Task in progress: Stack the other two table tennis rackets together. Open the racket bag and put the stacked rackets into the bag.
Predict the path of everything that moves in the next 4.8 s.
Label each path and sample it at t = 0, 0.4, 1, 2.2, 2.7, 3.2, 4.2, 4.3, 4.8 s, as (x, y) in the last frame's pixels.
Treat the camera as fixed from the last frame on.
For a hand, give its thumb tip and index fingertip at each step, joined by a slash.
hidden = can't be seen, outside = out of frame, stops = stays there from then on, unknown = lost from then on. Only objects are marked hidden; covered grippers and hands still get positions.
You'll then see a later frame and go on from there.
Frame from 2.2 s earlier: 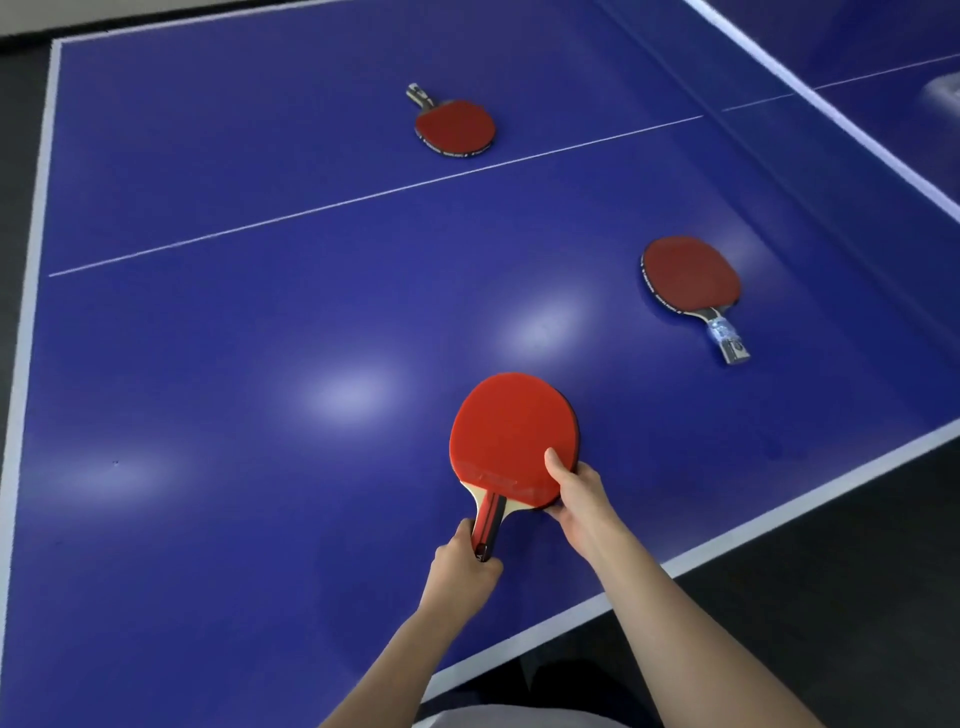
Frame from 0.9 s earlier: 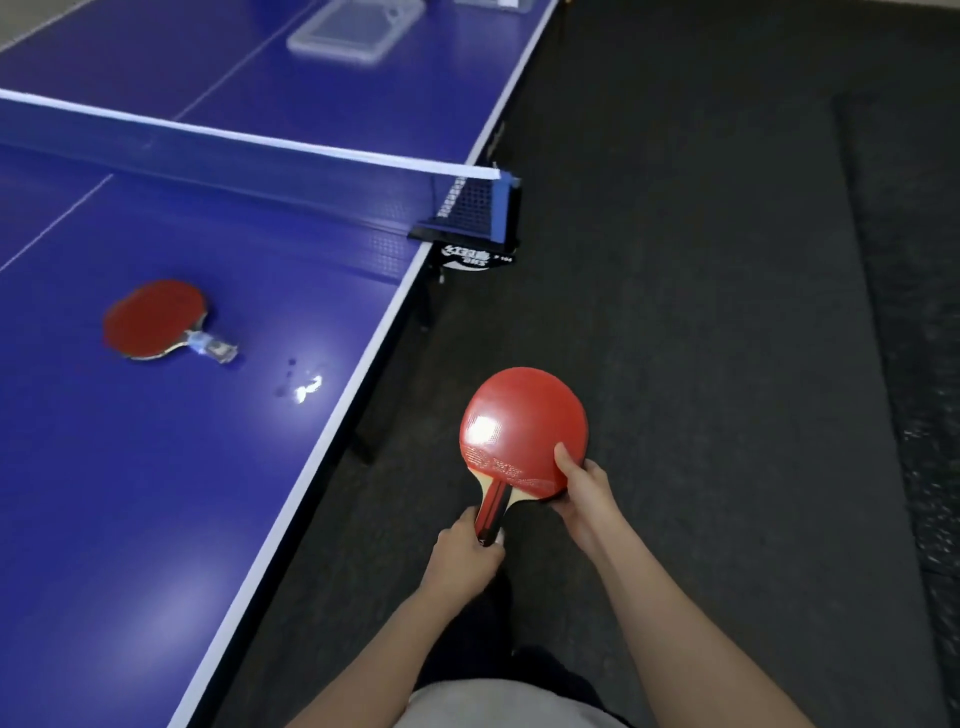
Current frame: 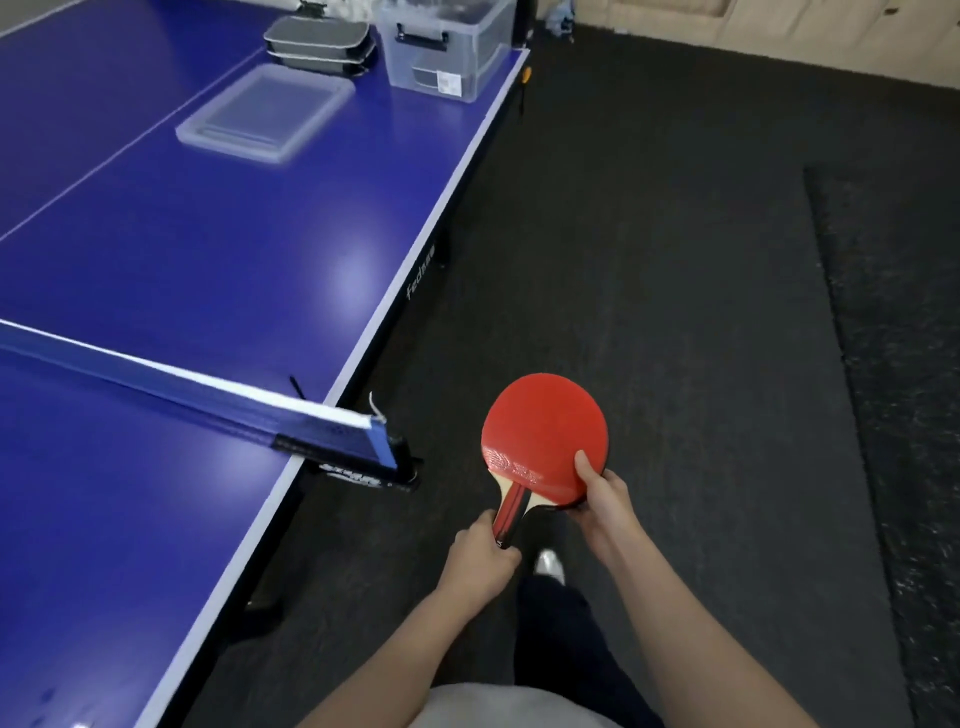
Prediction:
stacked pair of red table tennis rackets: (540, 450) (525, 330) (384, 261) (221, 336) stops
left hand: (507, 553)/(509, 533) (537, 413)/(531, 404) (431, 318)/(423, 310) (294, 349)/(291, 347) (290, 348)/(278, 353) (290, 311)/(241, 311) (438, 156)/(417, 158) (448, 137)/(426, 139) (435, 27)/(414, 26)
right hand: (574, 453)/(573, 462) (552, 320)/(555, 333) (402, 242)/(411, 255) (222, 307)/(250, 314) (236, 314)/(244, 301) (299, 281)/(291, 265) (494, 131)/(484, 119) (506, 119)/(497, 107) (492, 12)/(486, 2)

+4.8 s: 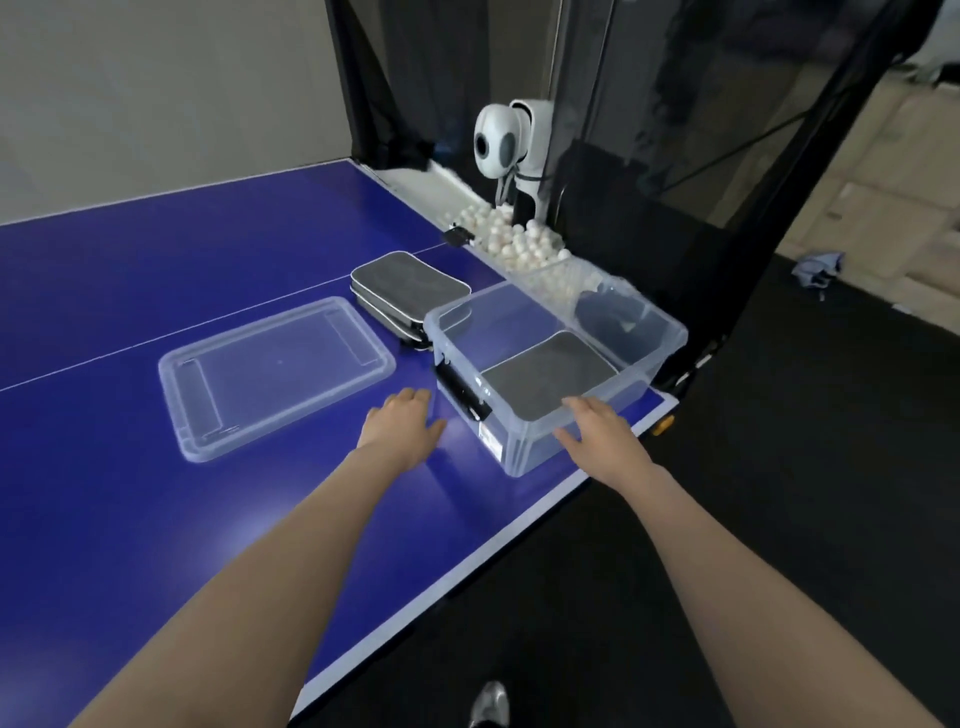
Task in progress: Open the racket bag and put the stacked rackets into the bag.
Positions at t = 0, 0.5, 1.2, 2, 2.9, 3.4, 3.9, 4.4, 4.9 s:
gray zippered racket bag with white piping: (410, 285) (410, 285) (410, 285) (411, 296) (392, 254) (320, 388) (188, 579) outside outside
left hand: (442, 421)/(425, 396) (429, 342)/(408, 334) (425, 283)/(400, 287) (395, 298)/(378, 319) (362, 249)/(366, 270) (329, 413)/(342, 437) (177, 645)/(213, 672) outside outside
right hand: (557, 429)/(566, 399) (540, 318)/(539, 301) (499, 260)/(496, 254) (436, 270)/(448, 275) (462, 196)/(450, 221) (443, 361)/(439, 370) (344, 508)/(357, 523) (143, 624)/(163, 636) (69, 560)/(69, 581)

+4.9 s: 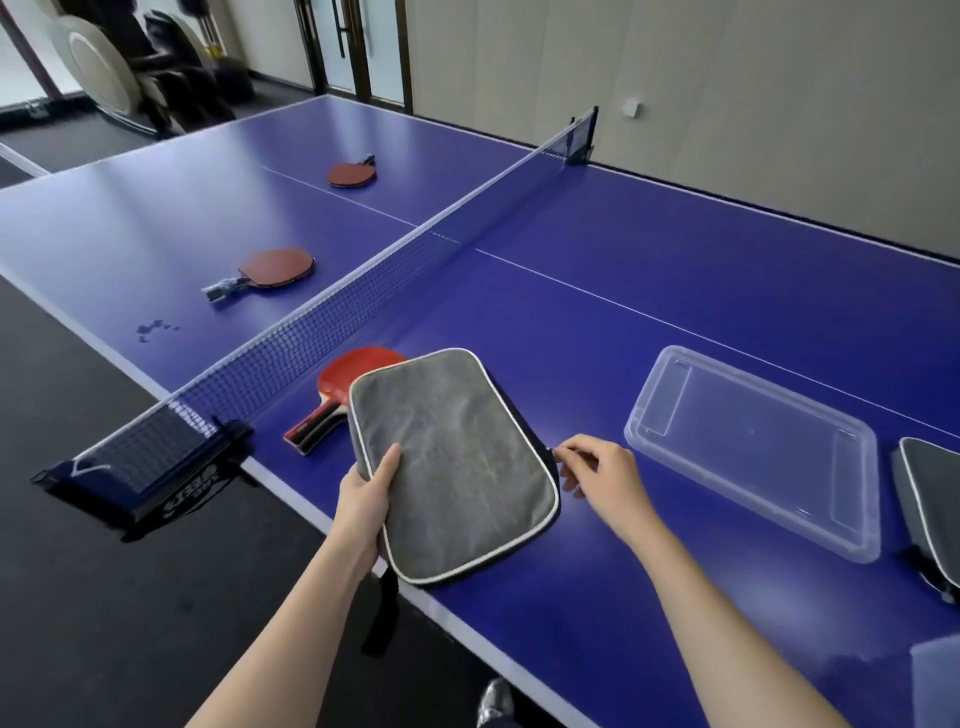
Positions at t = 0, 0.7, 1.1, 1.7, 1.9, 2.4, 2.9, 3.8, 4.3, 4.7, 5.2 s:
stacked pair of red table tennis rackets: (342, 384) (342, 384) (342, 384) (342, 384) (342, 384) (342, 384) (342, 384) (342, 384) (342, 384) (342, 384) (366, 390)
gray zippered racket bag with white piping: (451, 462) (464, 392) (443, 364) (448, 385) (469, 368) (519, 409) (536, 453) (517, 522) stops
left hand: (398, 444)/(399, 451) (441, 357)/(442, 351) (442, 320)/(458, 315) (476, 357)/(492, 351) (477, 335)/(487, 327) (519, 392)/(494, 355) (516, 432)/(528, 385) (496, 502)/(496, 464) (493, 497)/(498, 461) (354, 364)/(333, 348) (365, 373)/(339, 366)
right hand: (560, 452)/(553, 467) (583, 341)/(571, 346) (575, 307)/(560, 307) (553, 319)/(557, 322) (591, 330)/(607, 319) (583, 405)/(564, 405) (600, 460)/(576, 462) (559, 543)/(585, 515) (553, 531)/(586, 511) (431, 403)/(448, 402) (389, 383)/(414, 397)

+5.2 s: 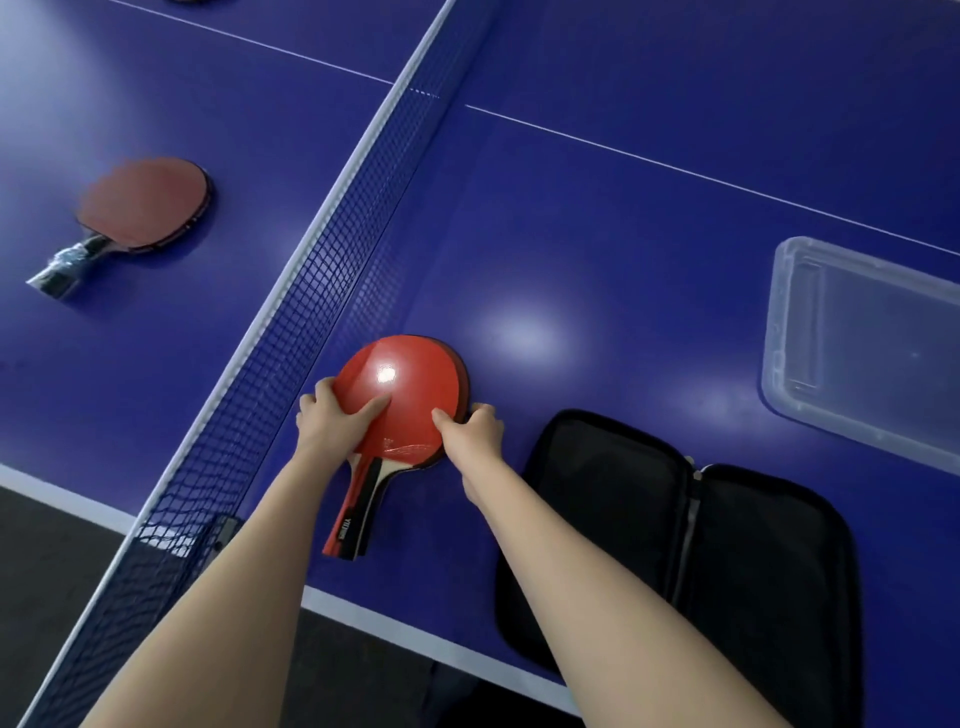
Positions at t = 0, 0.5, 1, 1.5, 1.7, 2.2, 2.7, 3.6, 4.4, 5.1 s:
stacked pair of red table tennis rackets: (394, 414) (540, 452) (789, 584) (778, 577) (782, 580) (787, 586) (787, 586) hidden hidden hidden
gray zippered racket bag with white piping: (682, 570) (682, 570) (682, 570) (682, 570) (682, 570) (682, 570) (713, 604) (792, 624) (802, 627) (878, 622)
left hand: (387, 393)/(334, 378) (484, 432)/(481, 425) (740, 548)/(707, 531) (737, 544)/(702, 539) (743, 551)/(705, 550) (597, 541)/(540, 502) (570, 578)/(565, 544) (857, 722)/(814, 595) (852, 721)/(802, 589) (920, 610)/(817, 523)
right hand: (435, 406)/(469, 406) (590, 450)/(602, 435) (840, 594)/(843, 581) (834, 579)/(840, 572) (841, 581)/(844, 571) (849, 660)/(868, 638) (886, 670)/(892, 645) (865, 630)/(867, 618) (840, 624)/(849, 604) outside/(922, 591)

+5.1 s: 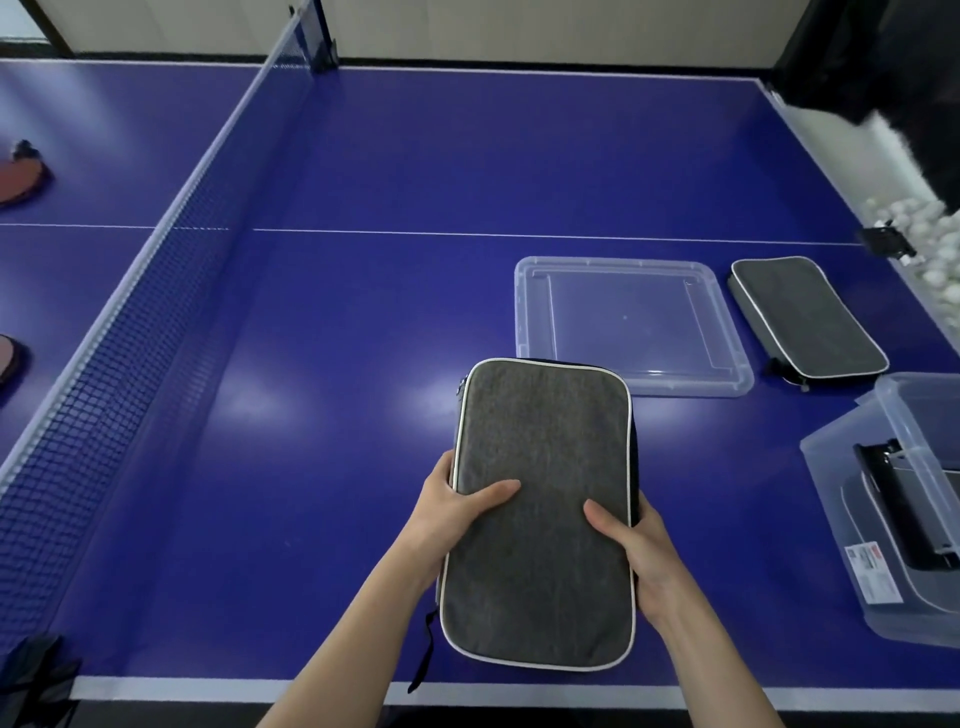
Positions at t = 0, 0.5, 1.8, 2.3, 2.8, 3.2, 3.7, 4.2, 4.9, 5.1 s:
gray zippered racket bag with white piping: (540, 512) (487, 483) (422, 471) (425, 456) (419, 451) (417, 419) (399, 350) (399, 321) (413, 322) (419, 337)
left hand: (520, 485)/(487, 455) (463, 466)/(423, 438) (432, 466)/(395, 420) (413, 472)/(359, 418) (399, 462)/(343, 406) (398, 427)/(337, 378) (355, 336)/(320, 318) (351, 293)/(336, 292) (374, 291)/(352, 306) (380, 308)/(366, 322)
right hand: (580, 511)/(587, 480) (542, 469)/(550, 450) (462, 303)/(473, 306) (533, 310)/(548, 321) (537, 354)/(542, 371) (528, 380)/(533, 395) (542, 404)/(549, 414) (540, 386)/(546, 389) (557, 420)/(556, 424) (572, 427)/(570, 433)

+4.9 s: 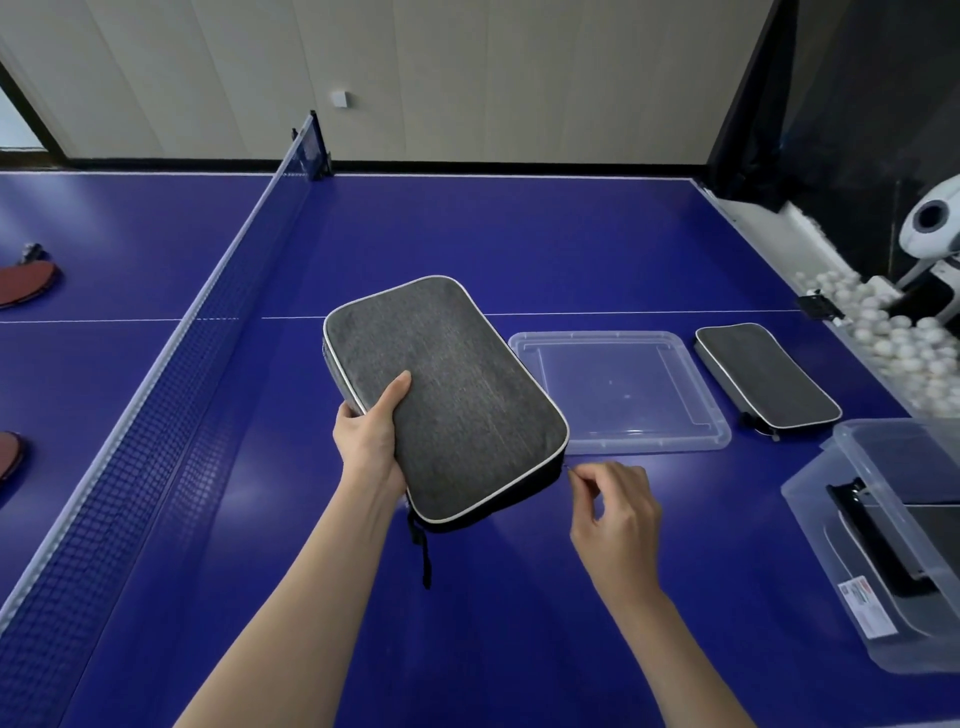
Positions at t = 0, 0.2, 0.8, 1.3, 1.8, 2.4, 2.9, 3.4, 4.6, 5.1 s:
gray zippered racket bag with white piping: (446, 401) (451, 414) (473, 429) (484, 432) (484, 420) (455, 391) (469, 414) (457, 408) (431, 382) (456, 497)
left hand: (413, 376)/(387, 389) (417, 390)/(396, 402) (437, 411)/(444, 422) (450, 413)/(457, 424) (442, 394)/(404, 390) (416, 369)/(349, 362) (423, 389)/(378, 382) (413, 385)/(373, 389) (400, 370)/(331, 383) (426, 470)/(374, 422)
right hand: (578, 481)/(578, 485) (592, 487)/(592, 492) (612, 450)/(607, 459) (620, 447)/(613, 452) (615, 475)/(620, 480) (591, 468)/(583, 451) (580, 467)/(612, 491) (603, 459)/(597, 469) (467, 524)/(480, 523) (523, 445)/(510, 451)

